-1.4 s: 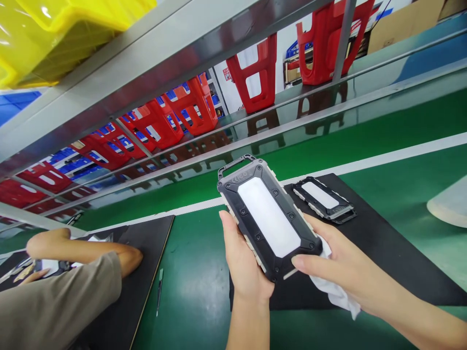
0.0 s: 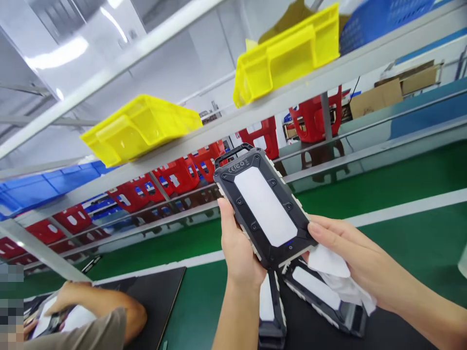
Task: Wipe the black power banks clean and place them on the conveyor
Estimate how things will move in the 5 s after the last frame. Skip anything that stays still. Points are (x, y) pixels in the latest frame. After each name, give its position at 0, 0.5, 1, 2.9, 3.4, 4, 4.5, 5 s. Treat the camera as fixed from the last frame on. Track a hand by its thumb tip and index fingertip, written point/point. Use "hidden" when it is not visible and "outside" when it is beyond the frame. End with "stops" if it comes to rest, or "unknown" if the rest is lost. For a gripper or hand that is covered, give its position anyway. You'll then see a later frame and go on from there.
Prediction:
black power bank with white panel: (263, 206) (242, 83) outside (290, 205) (281, 193) (331, 206) stops
black power bank with white panel: (338, 252) (338, 252) (338, 252) (338, 252) (338, 252) (330, 246) (315, 271) (314, 296)
white wiping cloth: (339, 275) (347, 143) outside (319, 224) (317, 207) (347, 255) (362, 315) (368, 293)
left hand: (223, 194)/(259, 178) (311, 119)/(179, 63) (253, 17)/outside (345, 298)/(339, 287) unknown
right hand: (299, 222)/(287, 236) (310, 58)/(302, 114) outside (297, 205)/(298, 204) (298, 199)/(301, 197) (338, 259)/(347, 236) (347, 314)/(338, 270) (348, 299)/(333, 302)

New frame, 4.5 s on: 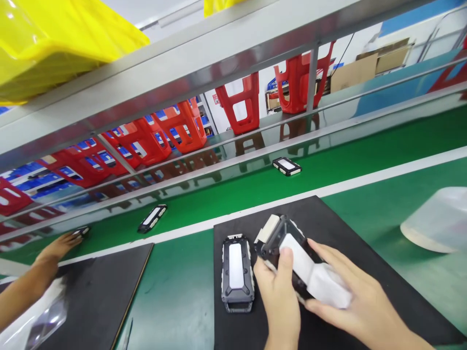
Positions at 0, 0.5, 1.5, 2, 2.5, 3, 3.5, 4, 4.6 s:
black power bank with white panel: (290, 253) (302, 305) (311, 324) (288, 310) (298, 321) (296, 318) (314, 338) (290, 330) (288, 320)
white wiping cloth: (328, 286) (359, 287) (386, 317) (288, 345) (320, 304) (337, 280) (338, 315) (313, 309) (301, 298)
left hand: (281, 242)/(274, 233) (316, 329)/(300, 280) (310, 343)/(304, 290) (288, 317)/(291, 276) outside/(309, 308) (313, 345)/(300, 296) outside/(319, 308) (287, 337)/(287, 305) (264, 292)/(274, 300)
right hand: (314, 286)/(309, 244) (330, 290)/(316, 300) (354, 320)/(336, 320) (301, 343)/outside (317, 291)/(313, 302) (320, 261)/(311, 273) (308, 304)/(314, 316) (283, 298)/(298, 311) (268, 287)/(286, 293)

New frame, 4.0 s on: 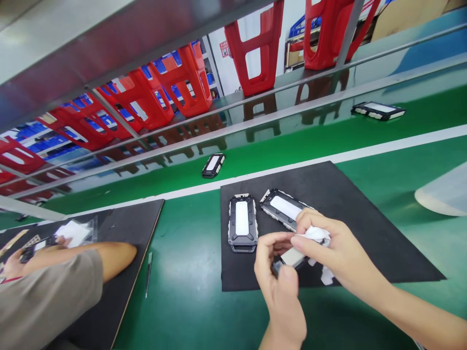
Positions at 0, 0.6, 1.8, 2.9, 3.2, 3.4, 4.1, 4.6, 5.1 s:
black power bank with white panel: (293, 258) (291, 252) (287, 243) (278, 237) (277, 236) (275, 237) (284, 224) (313, 257) (309, 248)
black power bank with white panel: (213, 165) (213, 165) (213, 165) (255, 147) (272, 147) (312, 175) (331, 188) stops
white wiping cloth: (318, 243) (308, 235) (303, 211) (297, 168) (296, 163) (301, 173) (339, 250) (330, 189) (287, 202)
left hand: (294, 259)/(293, 241) (271, 231)/(280, 237) (268, 227)/(271, 229) unknown
right hand: (290, 235)/(302, 245) (277, 226)/(292, 233) (277, 187)/(290, 203) (245, 154)/(249, 151) (272, 153)/(276, 151) (306, 186)/(318, 170) (324, 215)/(309, 211) (299, 177)/(298, 188) (293, 194)/(286, 206)

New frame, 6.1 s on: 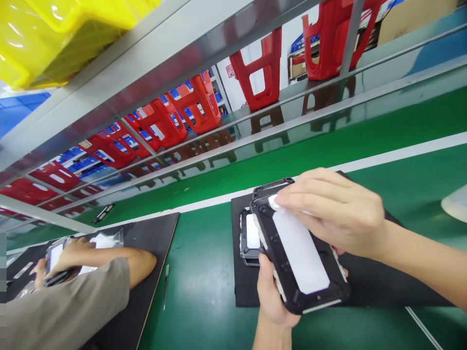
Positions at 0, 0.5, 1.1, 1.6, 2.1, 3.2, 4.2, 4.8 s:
black power bank with white panel: (299, 249) (275, 219) (267, 221) (260, 221) (257, 222) (255, 228) (255, 220) (286, 249)
white wiping cloth: (276, 202) (322, 229) (284, 271) (286, 264) (266, 265) (319, 306) (265, 300) (309, 210)
left hand: (262, 249)/(312, 235) (244, 222)/(292, 208) (236, 227)/(284, 207) (230, 230)/(269, 200) (228, 234)/(279, 210) (221, 244)/(255, 204) (223, 246)/(277, 207) (257, 246)/(286, 232)
right hand: (287, 199)/(279, 210) (303, 280)/(282, 277) (318, 292)/(293, 286) (326, 298)/(290, 281) (292, 274)/(271, 268) (281, 254)/(287, 261) (291, 301)/(253, 281) (287, 177)/(272, 174)

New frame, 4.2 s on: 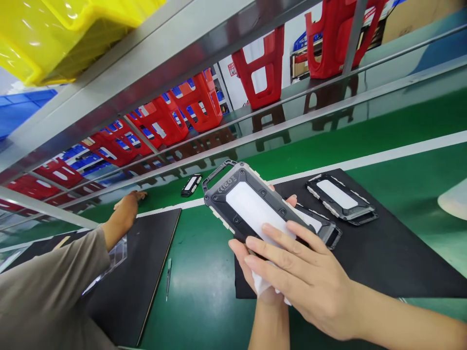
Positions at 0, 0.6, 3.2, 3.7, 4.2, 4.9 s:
black power bank with white panel: (255, 211) (285, 239) (268, 232) (245, 223) (256, 230) (241, 232)
white wiping cloth: (264, 282) (307, 201) (286, 180) (290, 278) (262, 184) (276, 212)
left hand: (225, 235)/(277, 199) (257, 236)/(285, 223) (229, 215)/(257, 191) (213, 212)/(249, 184) (216, 213)/(240, 186) (209, 222)/(244, 191)
right hand: (288, 283)/(253, 265) (287, 170)/(273, 168) (277, 163)/(258, 162) (312, 278)/(271, 266) (253, 180)/(243, 182) (296, 224)/(256, 219)

